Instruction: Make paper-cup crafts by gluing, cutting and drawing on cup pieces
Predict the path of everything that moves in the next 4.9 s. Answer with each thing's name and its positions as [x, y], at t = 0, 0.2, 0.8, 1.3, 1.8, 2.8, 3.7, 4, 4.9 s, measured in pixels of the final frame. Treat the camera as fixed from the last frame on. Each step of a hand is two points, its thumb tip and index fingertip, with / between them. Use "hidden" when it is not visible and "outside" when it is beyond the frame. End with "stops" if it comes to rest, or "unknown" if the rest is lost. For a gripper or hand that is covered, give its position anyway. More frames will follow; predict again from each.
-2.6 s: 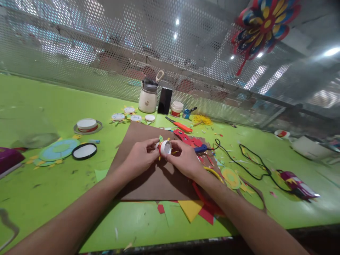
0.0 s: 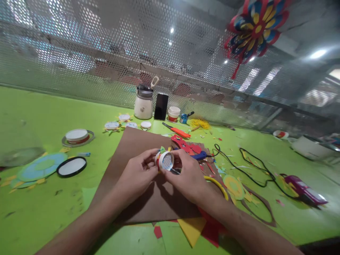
paper-cup turtle body with green head and yellow legs: [159, 157] [159, 157] [163, 151] [169, 155] [168, 155] [172, 162] [170, 158] [170, 158] [172, 164]
white patterned paper-cup bottom: [167, 161] [167, 161] [167, 159] [170, 166] [168, 166] [172, 171] [171, 168] [172, 167] [174, 175]
left hand: [164, 165]/[164, 153] [166, 165]/[164, 152] [165, 163]/[162, 148] [169, 168]/[167, 152] [167, 165]/[166, 151] [171, 175]/[173, 156] [170, 172]/[171, 154] [171, 173]/[173, 155] [176, 177]/[179, 160]
right hand: [162, 168]/[166, 158] [162, 169]/[166, 157] [166, 170]/[170, 151] [178, 161]/[173, 154] [176, 163]/[172, 157] [177, 166]/[174, 163] [188, 165]/[175, 164] [185, 167]/[175, 164] [186, 155]/[184, 157]

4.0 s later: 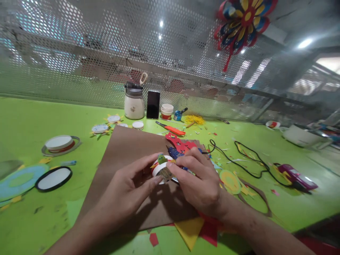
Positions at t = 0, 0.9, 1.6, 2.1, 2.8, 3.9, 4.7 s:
paper-cup turtle body with green head and yellow legs: [161, 161] [164, 168] [165, 164] [167, 167] [162, 171] [155, 162] [152, 159]
white patterned paper-cup bottom: [164, 171] [167, 179] [166, 177] [169, 181] [162, 166] [158, 162] [156, 167]
left hand: [164, 178]/[165, 158] [169, 182]/[172, 162] [166, 176]/[167, 160] [169, 187]/[171, 164] [161, 165]/[166, 157] [161, 164]/[160, 162] [155, 171]/[155, 162]
right hand: [178, 171]/[166, 169] [178, 157]/[176, 159] [172, 172]/[172, 154] [172, 180]/[172, 174] [168, 164]/[169, 166] [162, 166]/[162, 165] [157, 183]/[157, 168]

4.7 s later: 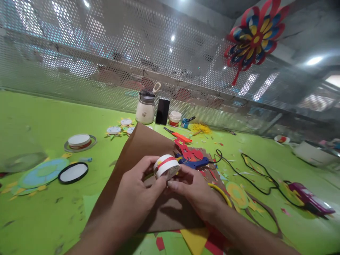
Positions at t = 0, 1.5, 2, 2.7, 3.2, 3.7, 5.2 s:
paper-cup turtle body with green head and yellow legs: [165, 161] [170, 169] [170, 169] [172, 173] [171, 173] [175, 169] [177, 170]
white patterned paper-cup bottom: [168, 170] [174, 179] [173, 178] [176, 181] [175, 179] stops
left hand: [168, 174]/[168, 164] [174, 171]/[177, 167] [174, 170]/[177, 166] [176, 173]/[181, 168] [180, 179]/[179, 168] [177, 175]/[176, 165] [183, 179]/[179, 166]
right hand: [170, 185]/[168, 171] [187, 176]/[177, 171] [185, 176]/[176, 173] [187, 177]/[180, 185] [186, 175]/[180, 178] [186, 180]/[181, 164] [182, 171]/[179, 170]

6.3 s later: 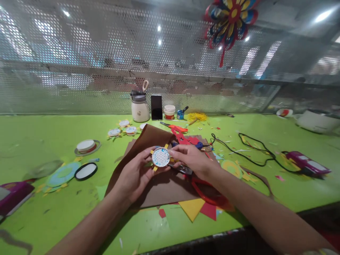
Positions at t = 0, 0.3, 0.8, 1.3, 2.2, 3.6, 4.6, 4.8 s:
paper-cup turtle body with green head and yellow legs: [160, 156] [163, 157] [170, 167] [158, 157] [157, 157] [172, 166] [156, 156] [160, 159]
white patterned paper-cup bottom: [161, 157] [163, 158] [170, 166] [158, 158] [157, 157] [171, 169] [156, 156] [160, 159]
left hand: [154, 150]/[159, 148] [159, 153]/[162, 150] [169, 160]/[172, 160] [163, 155]/[161, 155] [162, 155]/[161, 153] [177, 167]/[173, 165] [159, 157]/[161, 152] [164, 159]/[167, 155]
right hand: [164, 154]/[167, 156] [165, 157]/[168, 156] [168, 158]/[170, 158] [163, 166]/[168, 164] [162, 178]/[166, 177] [174, 148]/[178, 151] [162, 161]/[165, 165] [167, 148]/[170, 157]

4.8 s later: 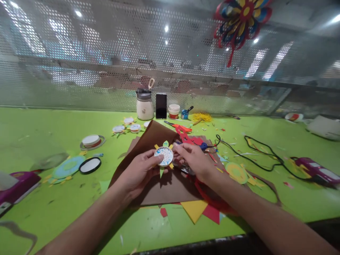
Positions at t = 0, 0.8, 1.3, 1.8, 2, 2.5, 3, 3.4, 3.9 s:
paper-cup turtle body with green head and yellow legs: [164, 157] [167, 159] [155, 150] [161, 152] [168, 160] [173, 164] [169, 160] [173, 166] [170, 161]
white patterned paper-cup bottom: [164, 157] [167, 160] [155, 150] [161, 152] [168, 160] [173, 166] [168, 161] [173, 166] [170, 162]
left hand: [167, 157]/[170, 153] [169, 159]/[172, 155] [155, 150]/[156, 149] [163, 153]/[162, 151] [170, 160]/[169, 156] [176, 164]/[174, 161] [171, 160]/[169, 156] [177, 165]/[174, 161] [172, 161]/[169, 158]
right hand: [171, 146]/[173, 155] [177, 144]/[178, 149] [169, 156]/[173, 162] [172, 148]/[177, 156] [177, 142]/[179, 150] [185, 135]/[187, 141] [184, 135]/[185, 142] [173, 154]/[176, 156] [187, 134]/[185, 136]

